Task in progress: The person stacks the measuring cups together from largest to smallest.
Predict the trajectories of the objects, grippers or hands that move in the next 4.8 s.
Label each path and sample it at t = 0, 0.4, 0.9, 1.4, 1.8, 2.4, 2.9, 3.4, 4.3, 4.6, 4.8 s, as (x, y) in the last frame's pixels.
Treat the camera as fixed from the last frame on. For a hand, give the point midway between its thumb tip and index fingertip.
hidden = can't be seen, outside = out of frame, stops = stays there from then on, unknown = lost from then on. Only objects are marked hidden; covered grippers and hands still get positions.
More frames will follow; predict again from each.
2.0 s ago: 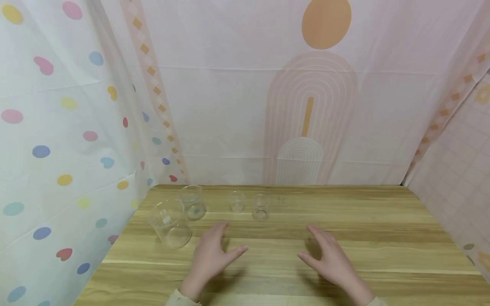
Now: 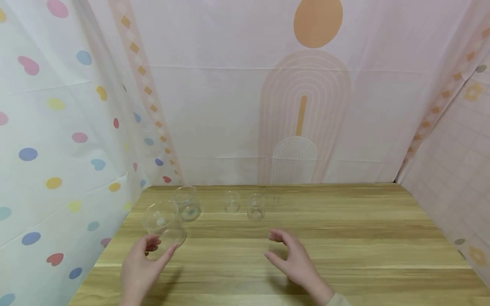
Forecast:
largest clear glass measuring cup: (165, 224) (165, 224) (165, 224) (165, 224) (165, 225) (165, 225) (177, 231) (193, 236) (222, 248) (231, 249) (237, 249)
left hand: (160, 241) (150, 239) (149, 230) (152, 225) (150, 223) (152, 221) (163, 223) (179, 229) (208, 239) (219, 239) (224, 239)
right hand: (256, 240) (252, 240) (248, 237) (244, 235) (241, 236) (236, 238) (234, 239) (233, 239) (229, 240) (232, 241) (236, 240)

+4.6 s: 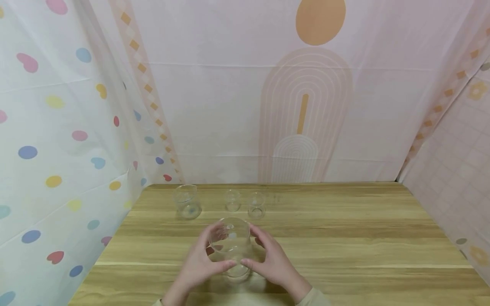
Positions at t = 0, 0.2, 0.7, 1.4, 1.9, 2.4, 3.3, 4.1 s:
largest clear glass measuring cup: (232, 248) (238, 248) (251, 244) (270, 235) (275, 232) stops
left hand: (219, 238) (225, 238) (238, 235) (258, 227) (263, 225) stops
right hand: (232, 240) (236, 240) (250, 237) (268, 229) (273, 227) stops

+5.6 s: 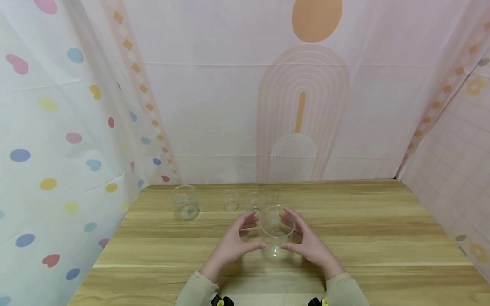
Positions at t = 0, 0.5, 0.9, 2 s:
left hand: (249, 226) (240, 226) (225, 222) (194, 204)

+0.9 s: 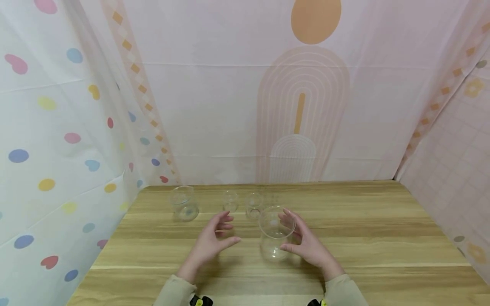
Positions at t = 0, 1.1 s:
left hand: (224, 223) (193, 204)

